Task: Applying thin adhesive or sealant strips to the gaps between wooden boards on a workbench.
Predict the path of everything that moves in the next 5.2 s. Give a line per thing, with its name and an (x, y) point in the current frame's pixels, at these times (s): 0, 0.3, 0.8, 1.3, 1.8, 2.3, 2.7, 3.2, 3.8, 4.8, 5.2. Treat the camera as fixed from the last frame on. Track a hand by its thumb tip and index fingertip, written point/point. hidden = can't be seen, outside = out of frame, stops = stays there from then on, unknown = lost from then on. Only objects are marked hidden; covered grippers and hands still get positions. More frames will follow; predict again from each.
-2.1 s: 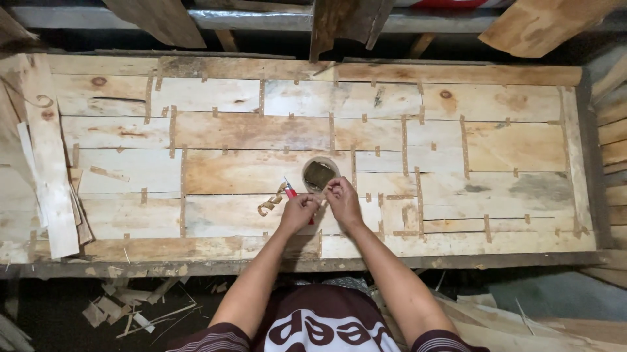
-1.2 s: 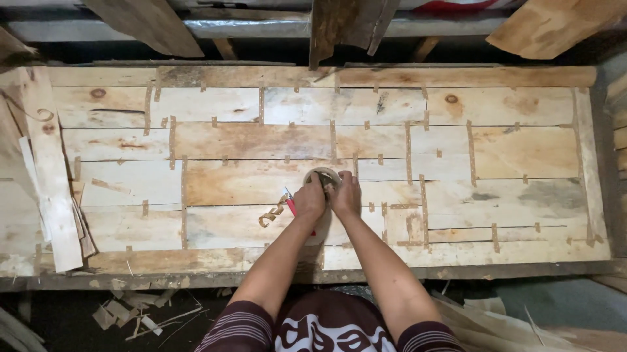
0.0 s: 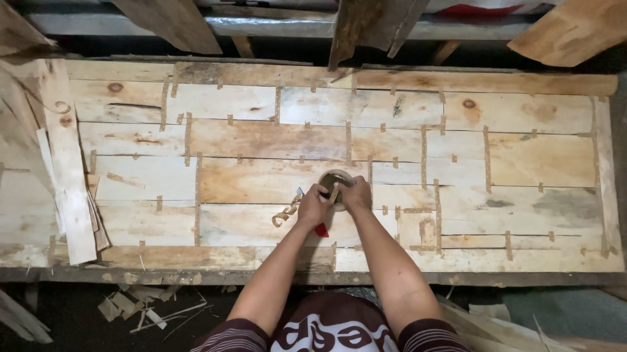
short brown paper tape strip: (334, 194) (337, 198) (350, 207) (373, 212) (403, 213) (402, 204) (397, 200) stops
left hand: (330, 202)/(324, 193) (334, 208)/(331, 200) (345, 208)/(340, 203) (366, 218)/(361, 217) (396, 220)/(391, 221) (398, 217)/(390, 216) (394, 211)/(387, 212) (392, 213)/(385, 212) (393, 213)/(386, 213) (391, 214)/(385, 213) (400, 211)/(392, 211)
right hand: (335, 184)/(351, 184) (340, 179)/(351, 183) (358, 207)/(358, 196) (380, 207)/(384, 204) (411, 205)/(411, 205) (406, 191)/(408, 191) (401, 185)/(403, 186) (396, 185)/(400, 185) (394, 185)/(399, 184) (395, 187)/(403, 180) (393, 192)/(404, 180)

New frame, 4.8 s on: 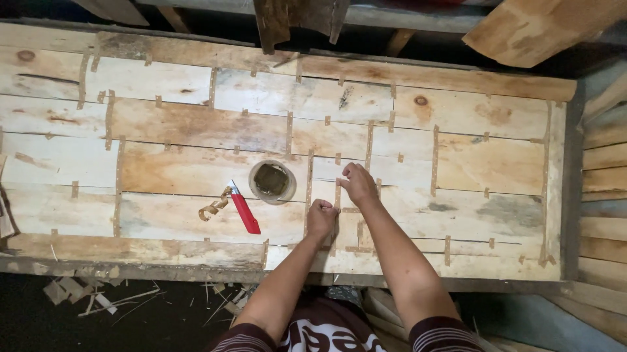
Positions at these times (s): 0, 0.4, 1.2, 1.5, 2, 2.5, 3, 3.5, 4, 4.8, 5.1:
short brown paper tape strip: (338, 196) (339, 195) (344, 195) (353, 211) (322, 192) (321, 193) (315, 205) (312, 212) (312, 214) (283, 195) (276, 184)
left hand: (336, 209)/(330, 207) (341, 207)/(333, 207) (352, 205)/(351, 205) (348, 213)/(345, 215) (321, 208)/(316, 198) (319, 208)/(314, 197) (311, 206)/(309, 203) (304, 215)/(303, 215) (304, 217)/(303, 216) (275, 202)/(277, 195) (265, 187)/(262, 177)
right hand: (337, 182)/(347, 174) (337, 186)/(348, 175) (337, 184)/(347, 171) (335, 185)/(348, 172) (338, 177)/(348, 173) (336, 188)/(348, 173) (336, 196)/(336, 186) (319, 209)/(323, 209) (315, 218)/(322, 206) (301, 194)/(305, 194) (297, 190)/(302, 188)

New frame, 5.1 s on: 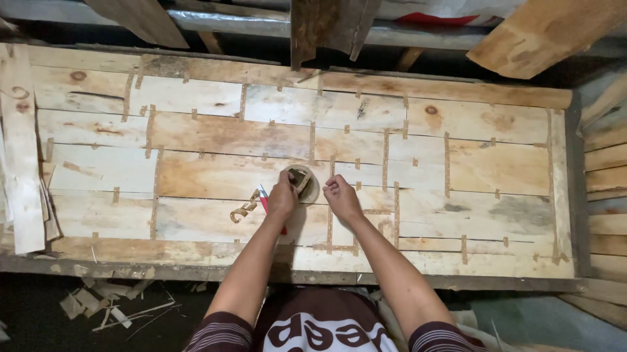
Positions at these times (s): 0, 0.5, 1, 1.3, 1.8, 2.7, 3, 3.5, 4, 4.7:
short brown paper tape strip: (303, 183) (306, 178) (301, 177) (302, 176) (301, 179) (330, 186) (355, 199) (403, 206) (414, 207) (420, 195)
left hand: (293, 186)/(290, 177) (294, 183)/(288, 175) (293, 182)/(288, 175) (293, 183)/(289, 174) (294, 181)/(289, 177) (323, 194)/(321, 186) (346, 205)/(346, 200) (397, 213)/(393, 208) (408, 215)/(404, 211) (420, 202)/(411, 203)
right hand: (324, 188)/(328, 186) (305, 182)/(320, 169) (301, 181)/(314, 171) (301, 182)/(314, 173) (300, 181)/(313, 177) (342, 176)/(336, 178) (361, 192)/(361, 193) (409, 199)/(411, 198) (422, 199)/(424, 199) (421, 184)/(424, 184)

